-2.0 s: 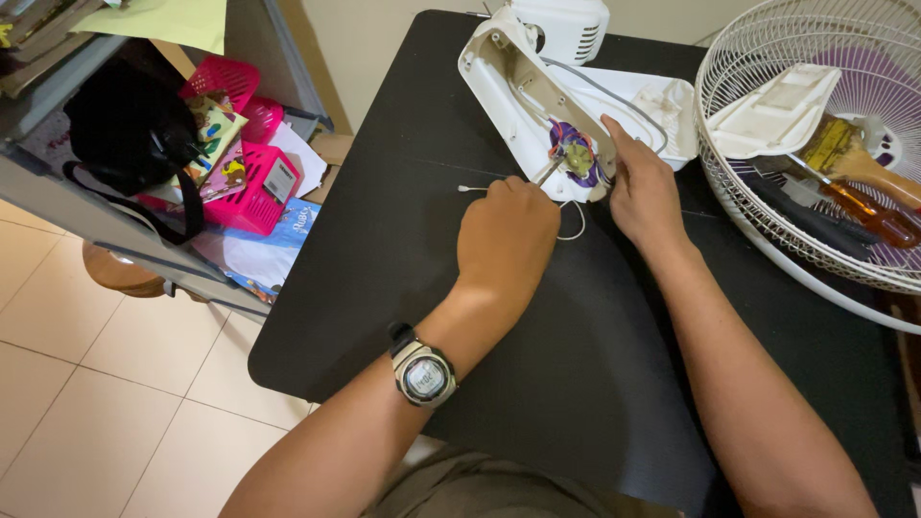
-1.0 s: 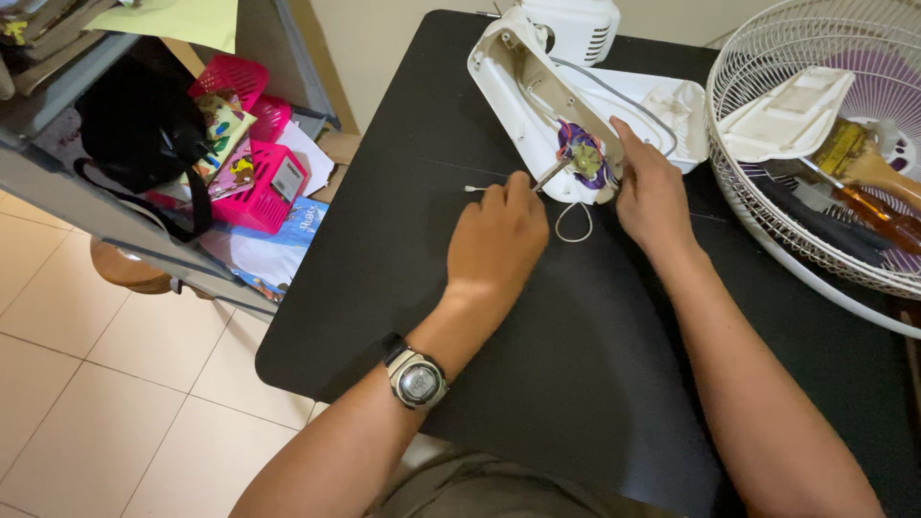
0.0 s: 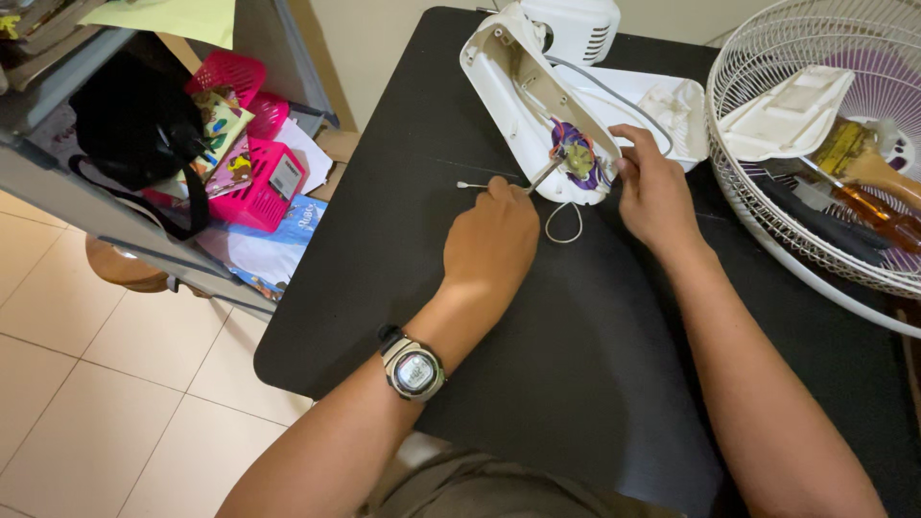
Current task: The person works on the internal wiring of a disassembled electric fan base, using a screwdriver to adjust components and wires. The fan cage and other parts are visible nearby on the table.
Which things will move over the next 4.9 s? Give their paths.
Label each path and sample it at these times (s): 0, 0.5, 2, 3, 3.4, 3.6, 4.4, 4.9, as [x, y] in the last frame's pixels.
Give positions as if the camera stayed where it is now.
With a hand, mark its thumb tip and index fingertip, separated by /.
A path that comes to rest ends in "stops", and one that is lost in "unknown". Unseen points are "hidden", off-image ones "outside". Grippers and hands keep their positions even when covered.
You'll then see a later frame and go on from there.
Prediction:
red and black handled screwdriver: [499, 216] [506, 216] [485, 204] stops
white fan base with motor and wiring: [538, 102] [537, 103] [520, 104] stops
left hand: [519, 208]/[507, 204] [525, 226]/[519, 219] [505, 207]/[501, 205] [505, 205]/[499, 199] [505, 202]/[499, 201] [505, 206]/[499, 204] [503, 207]/[497, 201] [509, 210]/[503, 212]
right hand: [621, 166]/[616, 127] [619, 166]/[612, 132] [594, 173]/[596, 135] stops

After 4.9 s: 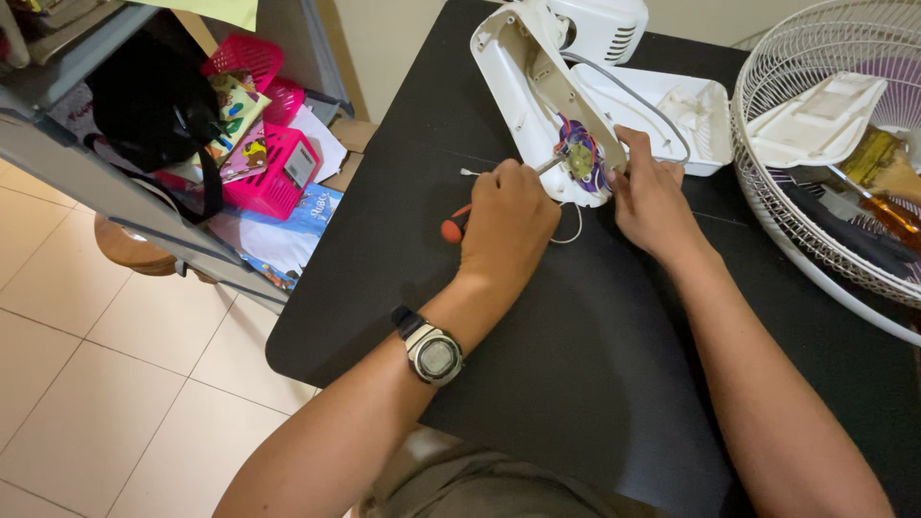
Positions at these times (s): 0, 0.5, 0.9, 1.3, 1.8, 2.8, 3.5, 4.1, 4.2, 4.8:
red and black handled screwdriver: [504, 194] [495, 194] [497, 202] [496, 199] [491, 206] [496, 202] [498, 206] [497, 202] [498, 202] [489, 208]
right hand: [610, 174]/[619, 132] [610, 183]/[616, 134] [609, 183]/[616, 134] [609, 179]/[615, 130] [608, 141]/[602, 145] [631, 188]/[609, 115] [628, 184]/[609, 114] [620, 181]/[609, 116] stops

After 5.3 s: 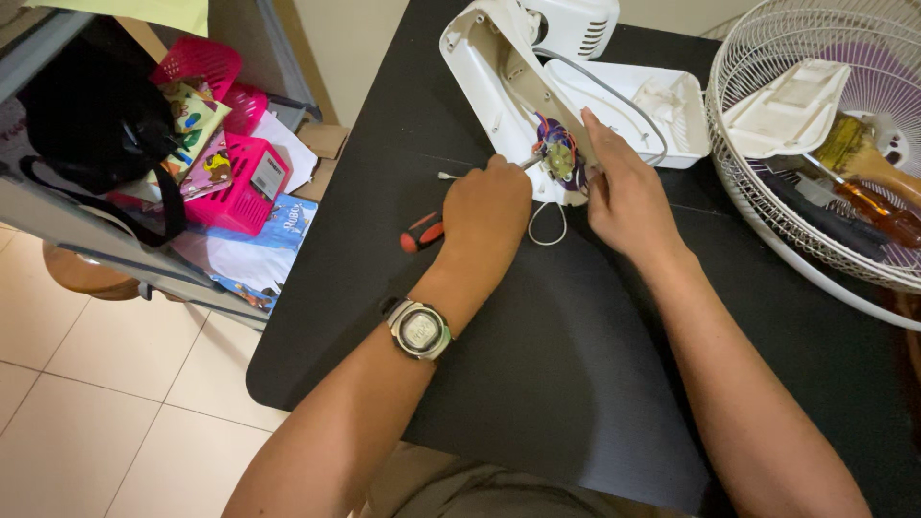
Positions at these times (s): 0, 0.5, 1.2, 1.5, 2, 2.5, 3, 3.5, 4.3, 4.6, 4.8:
red and black handled screwdriver: [469, 204] [475, 202] [471, 205] [470, 204] [470, 199] [477, 202] [477, 200] [467, 197] [470, 201] [446, 212] [435, 213]
left hand: [509, 191]/[505, 189] [518, 190]/[516, 189] [513, 194]/[510, 188] [514, 193]/[510, 188] [514, 196]/[511, 191] [521, 199]/[517, 194] [522, 200]/[518, 198] [522, 180]/[518, 178] [522, 181]/[520, 181] [480, 197]/[487, 178] [468, 200]/[478, 178]

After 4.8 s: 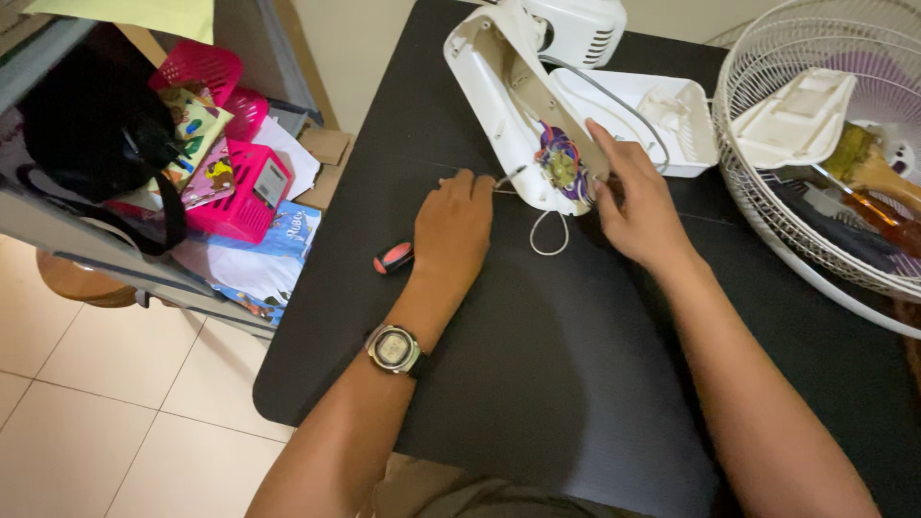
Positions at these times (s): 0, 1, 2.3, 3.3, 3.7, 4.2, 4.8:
left hand: [475, 207]/[485, 185] [569, 229]/[585, 213] [566, 208]/[570, 189] [560, 189]/[557, 180] [568, 194]/[561, 182] [566, 194]/[561, 182] [553, 196]/[549, 184]
right hand: [596, 188]/[590, 121] [672, 221]/[673, 201] [584, 206]/[606, 178] [629, 187]/[634, 173] [646, 189]/[648, 176] [610, 196]/[600, 178] [599, 215]/[593, 191]

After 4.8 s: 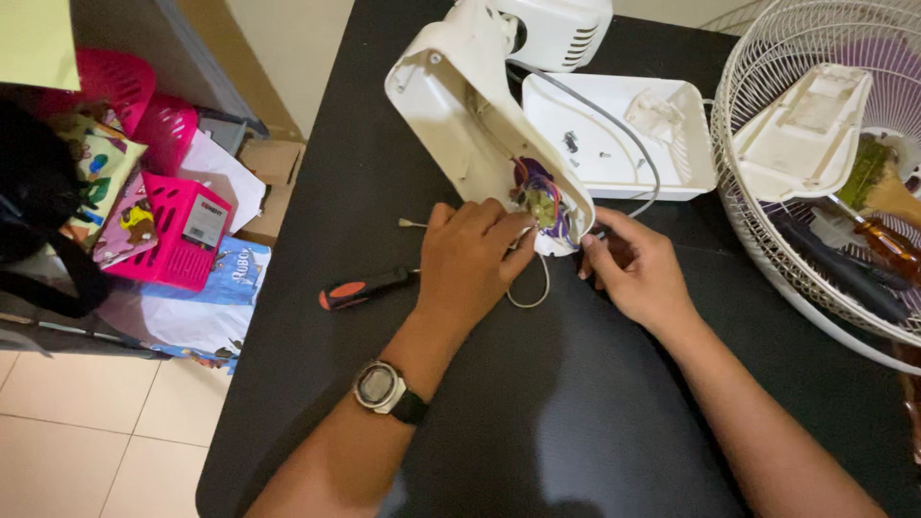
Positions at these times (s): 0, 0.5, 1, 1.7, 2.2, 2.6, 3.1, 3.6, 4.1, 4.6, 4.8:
left hand: [531, 235]/[525, 223] [534, 234]/[527, 229] [532, 235]/[524, 230] [533, 229]/[528, 220] [533, 232]/[530, 224] [536, 233]/[533, 221] [537, 228]/[533, 218] [537, 223]/[536, 214] [543, 224]/[544, 211] [538, 222]/[540, 217] [541, 223]/[540, 218]
right hand: [585, 243]/[577, 213] [584, 243]/[580, 215] [593, 240]/[610, 191] [562, 236]/[590, 169] [565, 225]/[591, 167] [565, 219]/[598, 171] [560, 217]/[600, 167] [562, 215]/[596, 168] [561, 216]/[597, 165] [569, 222]/[585, 166] [573, 215]/[595, 171]

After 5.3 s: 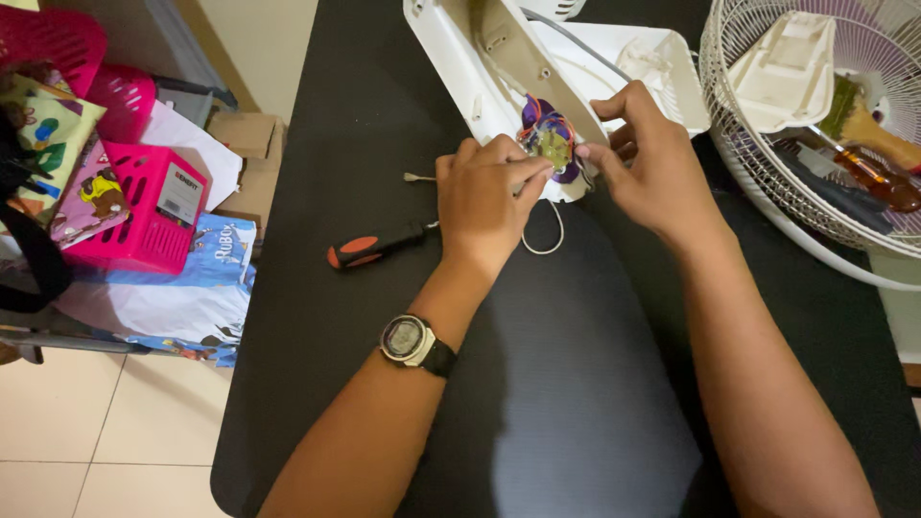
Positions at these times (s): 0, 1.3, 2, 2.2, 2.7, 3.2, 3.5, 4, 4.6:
right hand: [577, 149]/[605, 116] [574, 148]/[596, 116] [576, 152]/[599, 118] [577, 155]/[599, 114] [577, 157]/[601, 111] [565, 190]/[587, 130] [567, 185]/[583, 126] [575, 176]/[587, 145] [573, 173]/[581, 138]

